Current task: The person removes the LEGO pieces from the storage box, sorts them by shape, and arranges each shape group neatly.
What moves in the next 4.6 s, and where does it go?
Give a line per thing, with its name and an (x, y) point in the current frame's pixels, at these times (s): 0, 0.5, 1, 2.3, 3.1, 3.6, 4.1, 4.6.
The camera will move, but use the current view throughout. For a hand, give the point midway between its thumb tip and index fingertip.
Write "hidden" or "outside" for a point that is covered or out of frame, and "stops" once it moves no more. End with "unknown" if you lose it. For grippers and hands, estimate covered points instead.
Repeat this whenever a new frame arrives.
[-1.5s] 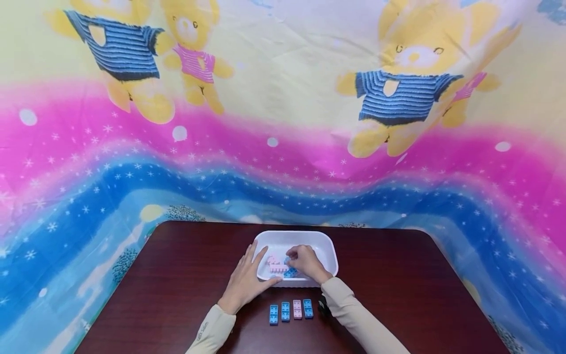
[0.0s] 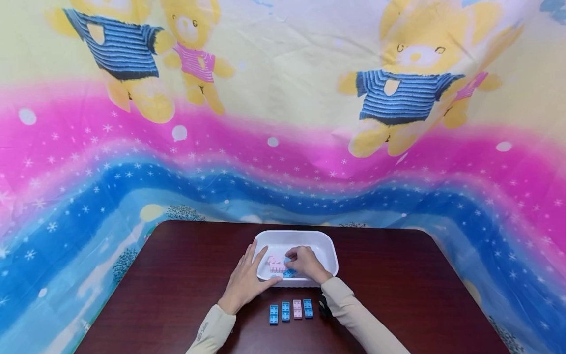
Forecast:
blue square LEGO brick: (287, 260) (286, 261) (287, 260) (289, 257) (292, 258) (292, 259) (291, 265) (290, 276)
right hand: (287, 263) (286, 263) (287, 261) (289, 259) (293, 259) (293, 261) (291, 266) (289, 278)

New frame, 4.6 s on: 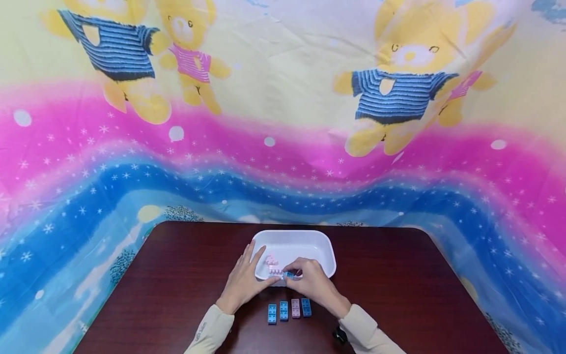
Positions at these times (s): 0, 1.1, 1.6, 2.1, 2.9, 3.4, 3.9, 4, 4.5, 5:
blue square LEGO brick: (287, 275) (274, 318) (271, 333) (271, 336) (270, 337) stops
right hand: (287, 277) (272, 321) (269, 336) (267, 344) (265, 340) (268, 327) (277, 301) (279, 298) (287, 276) (294, 261)

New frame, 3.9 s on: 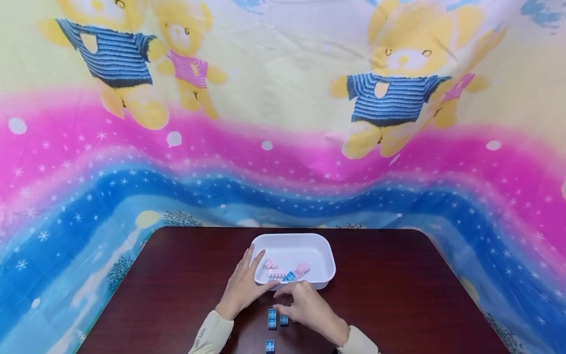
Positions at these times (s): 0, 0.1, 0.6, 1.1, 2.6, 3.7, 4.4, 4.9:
pink rectangular LEGO brick: (303, 266) (303, 266) hidden hidden (303, 265) (308, 264) (312, 270) (317, 283)
right hand: (276, 305) (278, 301) (286, 279) (293, 264) (302, 265) (304, 265) (310, 270) (315, 287)

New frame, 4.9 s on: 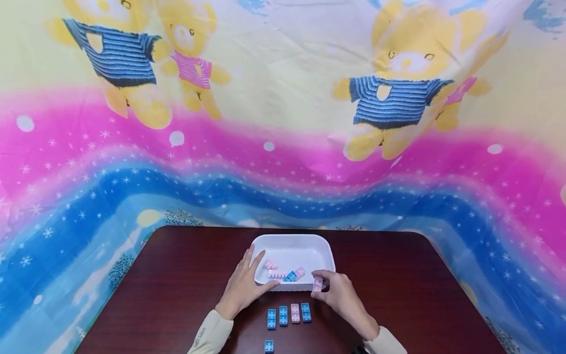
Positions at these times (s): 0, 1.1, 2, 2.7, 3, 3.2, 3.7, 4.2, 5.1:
pink rectangular LEGO brick: (317, 284) (319, 308) stops
right hand: (315, 287) (317, 311) (315, 310) (316, 303) (312, 284) (308, 273) (290, 265) (279, 265) (274, 263)

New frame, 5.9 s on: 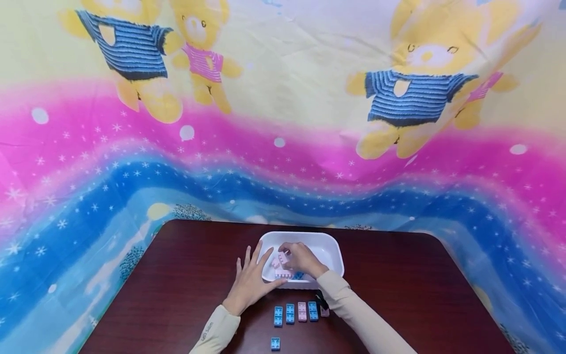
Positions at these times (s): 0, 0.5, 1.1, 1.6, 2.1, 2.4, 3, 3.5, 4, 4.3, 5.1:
pink rectangular LEGO brick: (283, 258) (289, 258) (297, 261) (305, 267) (312, 274) (320, 280) (335, 296) (340, 302) stops
right hand: (284, 260) (289, 260) (296, 264) (303, 268) (312, 277) (319, 282) (333, 298) (338, 306) (335, 310) stops

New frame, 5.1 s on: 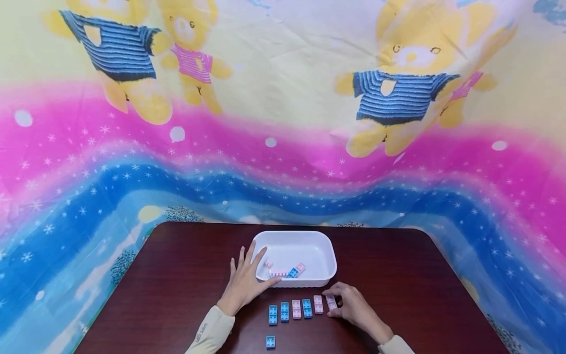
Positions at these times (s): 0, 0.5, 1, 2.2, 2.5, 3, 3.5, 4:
right hand: (327, 306) (330, 302) (331, 282) (306, 264) (302, 267) (297, 271) stops

